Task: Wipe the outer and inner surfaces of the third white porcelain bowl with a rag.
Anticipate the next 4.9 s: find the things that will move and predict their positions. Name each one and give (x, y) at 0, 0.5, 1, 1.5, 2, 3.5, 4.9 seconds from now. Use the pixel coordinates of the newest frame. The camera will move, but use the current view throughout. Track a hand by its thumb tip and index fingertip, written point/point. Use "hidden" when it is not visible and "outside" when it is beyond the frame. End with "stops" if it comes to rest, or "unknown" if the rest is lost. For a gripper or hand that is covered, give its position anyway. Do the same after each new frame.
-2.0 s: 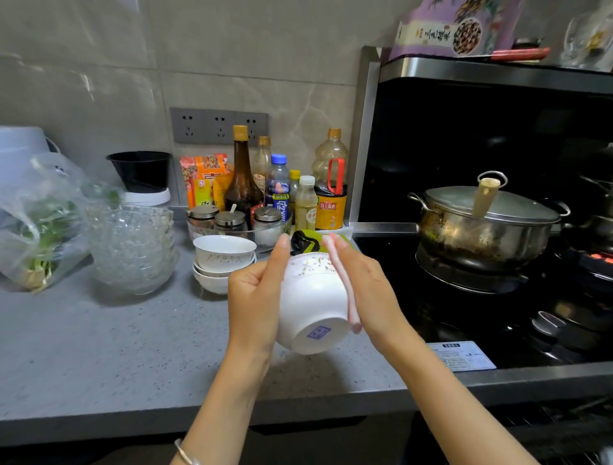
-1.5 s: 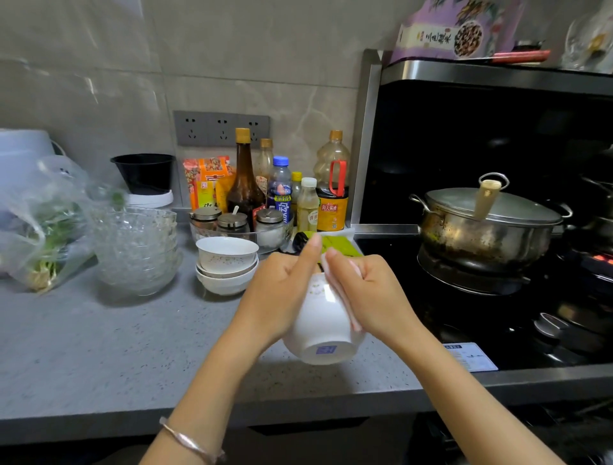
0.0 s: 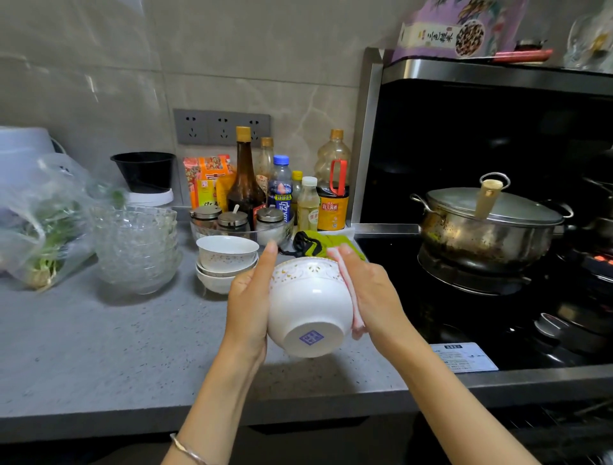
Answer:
white porcelain bowl with floral rim: (309, 306) (321, 315) (318, 313) (314, 311) (324, 323) (323, 301) (313, 301)
pink and white striped rag: (351, 292) (338, 289) (304, 277) (327, 298) (350, 301) (367, 298) (328, 329)
left hand: (276, 245)/(297, 268) (325, 238)/(304, 297) (286, 242)/(317, 294) (295, 240)/(309, 302) (320, 251)/(310, 298) (272, 241)/(297, 271) (290, 282)/(305, 268)
right hand: (340, 244)/(331, 286) (325, 248)/(345, 294) (312, 261)/(305, 230) (330, 250)/(306, 262) (340, 253)/(353, 312) (358, 251)/(340, 288) (320, 333)/(305, 320)

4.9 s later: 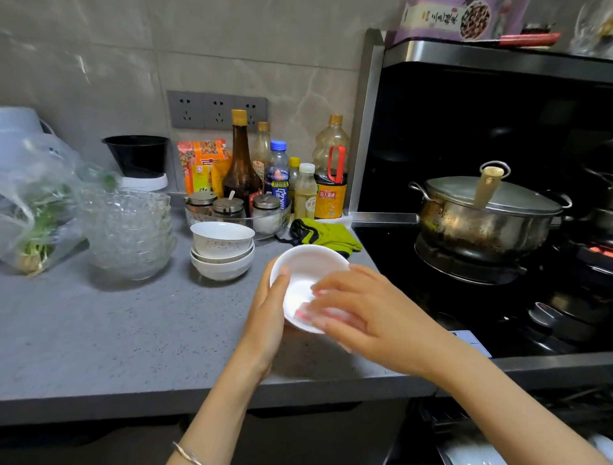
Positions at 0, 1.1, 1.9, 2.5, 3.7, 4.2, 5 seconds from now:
white porcelain bowl with floral rim: (308, 288) (303, 289) (307, 306) (310, 300) (309, 298) (306, 300) (312, 328)
pink and white striped rag: (323, 315) (301, 304) (300, 326) (299, 319) (301, 322) (298, 331) (334, 345)
left hand: (286, 268)/(301, 254) (282, 276)/(286, 261) (285, 287)/(293, 274) (294, 290)/(299, 269) (289, 282)/(297, 272) (283, 284)/(294, 276) (296, 295)/(312, 297)
right hand: (315, 319)/(300, 306) (305, 330)/(291, 311) (309, 338)/(298, 322) (305, 360)/(289, 329) (302, 322)/(290, 317) (297, 328)/(288, 323) (319, 377)/(315, 318)

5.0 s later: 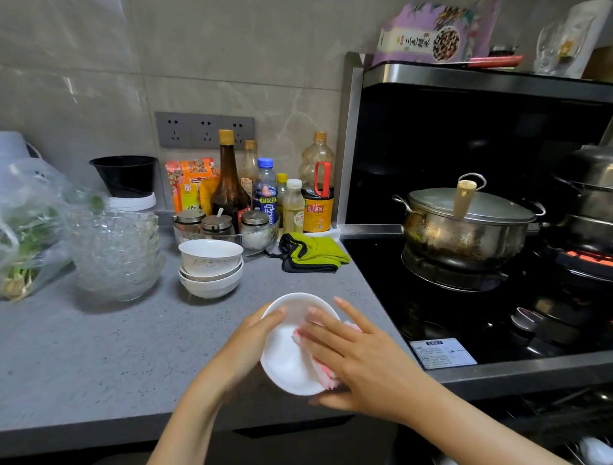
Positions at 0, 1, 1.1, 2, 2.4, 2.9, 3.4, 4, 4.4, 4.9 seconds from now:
white porcelain bowl with floral rim: (301, 343) (301, 324) (304, 320) (298, 303) (300, 293) (290, 287) (281, 283) (288, 280) (297, 270) (295, 277)
pink and white striped rag: (323, 360) (297, 349) (288, 347) (336, 295) (357, 290) (347, 289) (294, 262) (292, 264) (304, 263) (311, 250)
left hand: (284, 311)/(299, 312) (274, 301)/(289, 294) (276, 299)/(290, 294) (249, 248)/(281, 249) (260, 261)/(305, 267) (252, 254)/(283, 258) (247, 253)/(275, 250) (259, 252)/(288, 248) (266, 249)/(305, 246) (264, 252)/(296, 246)
right hand: (308, 392)/(303, 333) (287, 403)/(293, 378) (285, 384)/(272, 361) (295, 321)/(304, 321) (309, 280)/(314, 284) (338, 251)/(316, 274) (291, 289)/(289, 245) (297, 292)/(289, 251) (288, 302)/(277, 262) (305, 265)/(298, 230)

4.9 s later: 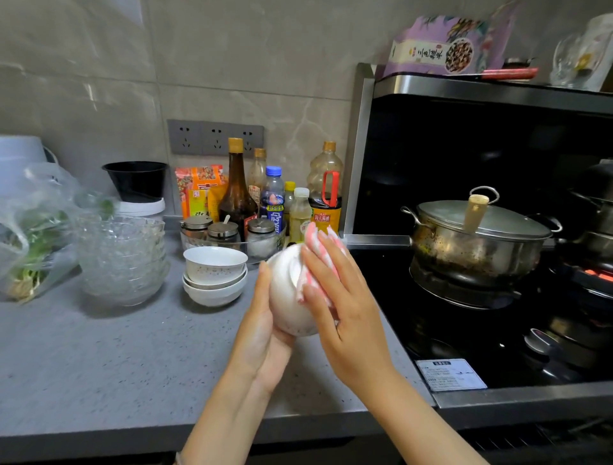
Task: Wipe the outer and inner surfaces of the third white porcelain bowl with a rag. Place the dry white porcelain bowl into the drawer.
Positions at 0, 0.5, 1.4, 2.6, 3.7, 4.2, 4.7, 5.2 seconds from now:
white porcelain bowl with floral rim: (298, 290) (275, 296) (497, 388) outside outside outside stops
pink and white striped rag: (315, 262) (353, 313) (368, 359) stops
left hand: (268, 263)/(300, 257) (241, 271)/(262, 263) (508, 384)/(496, 363) outside outside outside (550, 425)/(539, 399) (358, 369)/(361, 354)
right hand: (308, 279)/(302, 242) (351, 326)/(340, 298) (541, 402)/(478, 362) outside outside outside (611, 434)/(589, 404) (393, 379)/(381, 352)

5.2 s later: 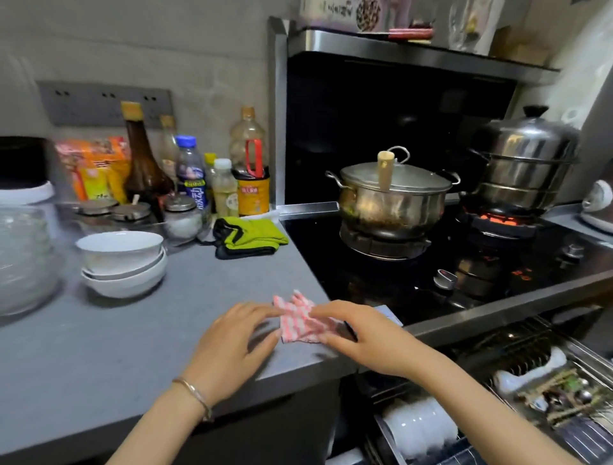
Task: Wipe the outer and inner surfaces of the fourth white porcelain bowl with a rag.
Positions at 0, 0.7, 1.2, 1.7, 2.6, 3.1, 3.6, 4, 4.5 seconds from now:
pink and white striped rag: (304, 319) (309, 321) (304, 324) (266, 328) (195, 315) (193, 299) (210, 288) (252, 243) (257, 264)
white porcelain bowl with floral rim: (121, 252) (121, 252) (121, 252) (121, 252) (121, 252) (124, 252) (115, 217) (198, 265) (231, 283)
left hand: (282, 331)/(288, 317) (296, 319)/(299, 316) (292, 346)/(285, 351) (235, 276)/(247, 296) (176, 250)/(178, 249) (126, 260)/(128, 258) (100, 210)/(117, 208) (180, 238)/(200, 242) (194, 235)/(215, 283)
right hand: (317, 334)/(307, 312) (328, 315)/(325, 311) (336, 345)/(329, 343) (296, 294)/(286, 304) (165, 303)/(162, 308) (168, 286)/(163, 290) (184, 273)/(182, 279) (238, 209)/(214, 212) (233, 233)/(226, 212)

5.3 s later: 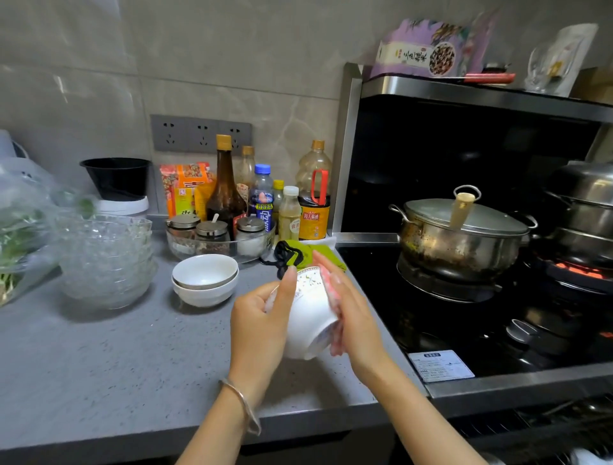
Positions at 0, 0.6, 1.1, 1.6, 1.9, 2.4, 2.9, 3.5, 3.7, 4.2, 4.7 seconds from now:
pink and white striped rag: (333, 306) (347, 311) (301, 313) (305, 306) (354, 320) (345, 312) (309, 319) (341, 307) (364, 327) (347, 316) (310, 322)
white porcelain bowl with floral rim: (305, 313) (319, 333) (290, 308) (298, 323) (310, 332) (320, 343) (298, 313) (315, 328) (315, 331) (315, 349) (294, 305)
left hand: (295, 269)/(297, 310) (304, 269)/(294, 320) (270, 270)/(295, 316) (273, 269)/(287, 323) (267, 271)/(290, 305) (321, 271)/(302, 323) (290, 273)/(304, 332) (286, 268)/(306, 317) (274, 268)/(304, 300) (320, 268)/(304, 321) (282, 266)/(302, 327)
right hand: (322, 273)/(307, 254) (325, 267)/(347, 310) (299, 301)/(287, 265) (306, 286)/(290, 256) (340, 269)/(344, 322) (313, 282)/(342, 330) (313, 311)/(305, 267) (339, 279)/(311, 265) (356, 268)/(333, 322) (324, 287)/(343, 335) (305, 310)/(296, 264)

